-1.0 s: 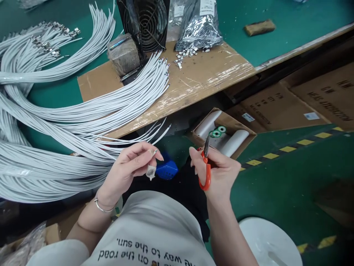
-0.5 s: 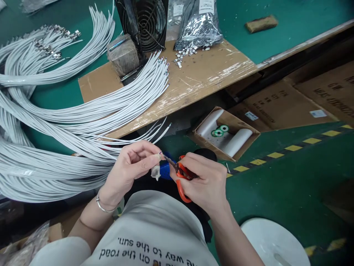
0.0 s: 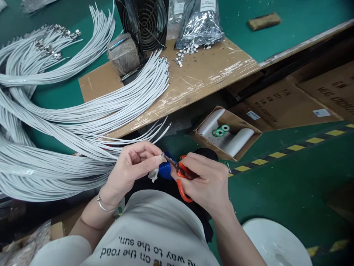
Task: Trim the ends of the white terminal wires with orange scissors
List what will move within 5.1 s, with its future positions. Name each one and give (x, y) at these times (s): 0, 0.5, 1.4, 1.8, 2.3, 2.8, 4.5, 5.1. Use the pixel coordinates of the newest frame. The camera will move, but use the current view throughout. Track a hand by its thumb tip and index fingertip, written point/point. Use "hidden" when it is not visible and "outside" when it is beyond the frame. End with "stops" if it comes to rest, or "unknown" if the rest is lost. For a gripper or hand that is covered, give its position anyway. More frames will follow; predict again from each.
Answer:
orange-handled scissors: (181, 172) (181, 172) (226, 159) (186, 176) (184, 177) (185, 176) hidden (274, 184)
small bunch of white wires: (140, 137) (140, 137) (140, 137) (140, 137) (140, 137) (140, 137) (125, 132) (121, 116)
left hand: (169, 157)/(163, 160) (169, 157)/(163, 161) (160, 156)/(162, 161) (164, 158)/(164, 166) (166, 161)/(164, 166) (166, 160)/(167, 166) (119, 135)/(120, 135) (134, 125)/(121, 135)
right hand: (178, 163)/(191, 182) (179, 162)/(190, 182) (210, 140)/(215, 165) (170, 167)/(191, 181) (174, 169)/(196, 183) (177, 167)/(201, 183) unknown

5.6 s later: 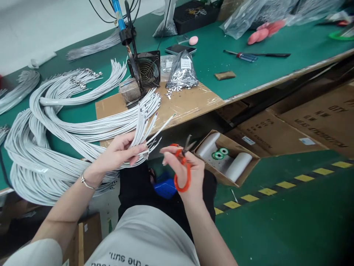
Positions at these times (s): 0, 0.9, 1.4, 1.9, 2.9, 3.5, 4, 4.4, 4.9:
orange-handled scissors: (182, 160) (172, 171) (176, 165) (185, 161) (195, 157) (181, 167) (215, 171) (184, 175) (214, 173)
small bunch of white wires: (136, 142) (144, 150) (144, 152) (158, 151) (146, 152) (146, 151) (147, 155) stops
left hand: (150, 146)/(143, 150) (152, 153)/(142, 159) (153, 154)/(148, 159) (175, 156)/(163, 156) (165, 156)/(161, 164) (163, 155)/(157, 166) (164, 161)/(159, 172) (165, 162)/(157, 170) (165, 164)/(162, 172)
right hand: (162, 153)/(163, 156) (158, 163)/(161, 170) (162, 158)/(168, 165) (164, 156)/(171, 159) (176, 147)/(177, 163) (166, 160)/(158, 157) (190, 157)/(182, 157) (169, 168)/(161, 161) (190, 160)/(182, 160)

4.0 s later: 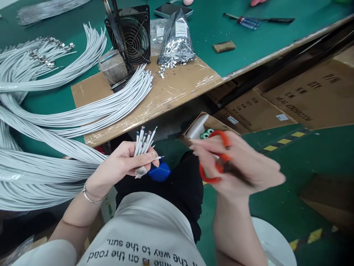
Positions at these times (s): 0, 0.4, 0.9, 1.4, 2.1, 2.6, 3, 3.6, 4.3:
orange-handled scissors: (221, 161) (185, 168) (218, 163) (183, 176) (178, 172) (178, 171) (177, 171) (178, 170) (170, 166)
left hand: (162, 154)/(155, 165) (163, 155)/(153, 163) (163, 157)/(159, 166) (167, 155)/(160, 154) (166, 157)/(160, 157) (166, 156)/(159, 157) (167, 158)/(161, 159) (169, 158)/(160, 159) (163, 154)/(160, 156)
right hand: (191, 146)/(183, 148) (167, 160)/(159, 156) (189, 149)/(182, 151) (170, 163)/(181, 175) (170, 161)/(185, 178) (171, 160)/(184, 178) (170, 160)/(184, 179) (172, 157)/(183, 175) (172, 151)/(176, 169)

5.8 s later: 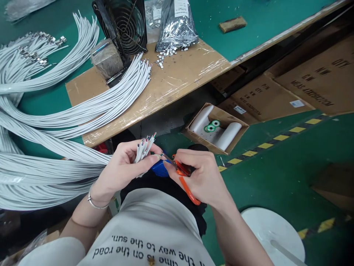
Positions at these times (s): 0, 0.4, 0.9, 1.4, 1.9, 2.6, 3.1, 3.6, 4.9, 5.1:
orange-handled scissors: (181, 172) (185, 171) (180, 173) (181, 175) (181, 176) (180, 174) (183, 167) (182, 159) (176, 171) (174, 172)
left hand: (161, 155)/(161, 159) (162, 154)/(162, 158) (164, 155)/(161, 159) (163, 155)/(160, 160) (163, 155)/(161, 159) (163, 155)/(160, 159) (162, 152)/(156, 153) (160, 152)/(154, 156) (160, 154)/(157, 155) (163, 155)/(159, 163)
right hand: (169, 163)/(193, 175) (171, 158)/(197, 174) (164, 165)/(185, 174) (163, 165)/(191, 174) (162, 166)/(189, 176) (168, 164)/(191, 173) (166, 154)/(190, 169) (164, 153)/(167, 161) (171, 163)/(188, 176) (168, 166)/(186, 177)

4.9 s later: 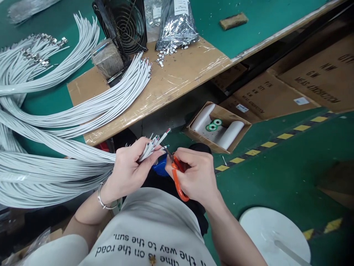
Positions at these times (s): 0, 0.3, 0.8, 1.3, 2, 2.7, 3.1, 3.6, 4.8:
orange-handled scissors: (176, 169) (175, 169) (168, 165) (243, 142) (163, 160) (158, 158) (211, 139) (180, 150) (178, 159)
small bunch of white wires: (147, 151) (143, 150) (137, 144) (120, 148) (129, 139) (130, 137) (125, 137) (132, 138) (137, 146)
left hand: (161, 151)/(158, 153) (164, 153)/(160, 161) (159, 152)/(149, 162) (146, 147)/(147, 159) (150, 140)/(146, 156) (148, 142)/(146, 154) (144, 138)/(147, 149) (149, 139)/(150, 150) (159, 152)/(150, 156)
right hand: (172, 161)/(189, 174) (169, 164)/(186, 175) (165, 159)/(176, 171) (214, 122)/(224, 150) (152, 155)/(165, 162) (155, 146)/(165, 158) (209, 121)/(213, 141) (164, 144)/(179, 159) (156, 150)/(153, 151)

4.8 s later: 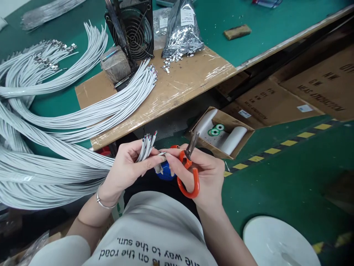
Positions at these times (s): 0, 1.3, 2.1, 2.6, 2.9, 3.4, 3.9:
orange-handled scissors: (188, 164) (191, 162) (194, 171) (181, 171) (180, 172) (181, 176) (180, 176)
left hand: (168, 156)/(157, 160) (162, 154)/(157, 163) (163, 152)/(163, 159) (162, 155)/(162, 163) (162, 157)/(161, 164) (165, 161)/(161, 169) (166, 159)/(162, 169)
right hand: (165, 154)/(161, 155) (162, 156)/(168, 165) (173, 160)/(195, 176) (171, 163)/(191, 178) (171, 164)/(191, 179) (170, 170)/(192, 182) (173, 169)/(190, 185)

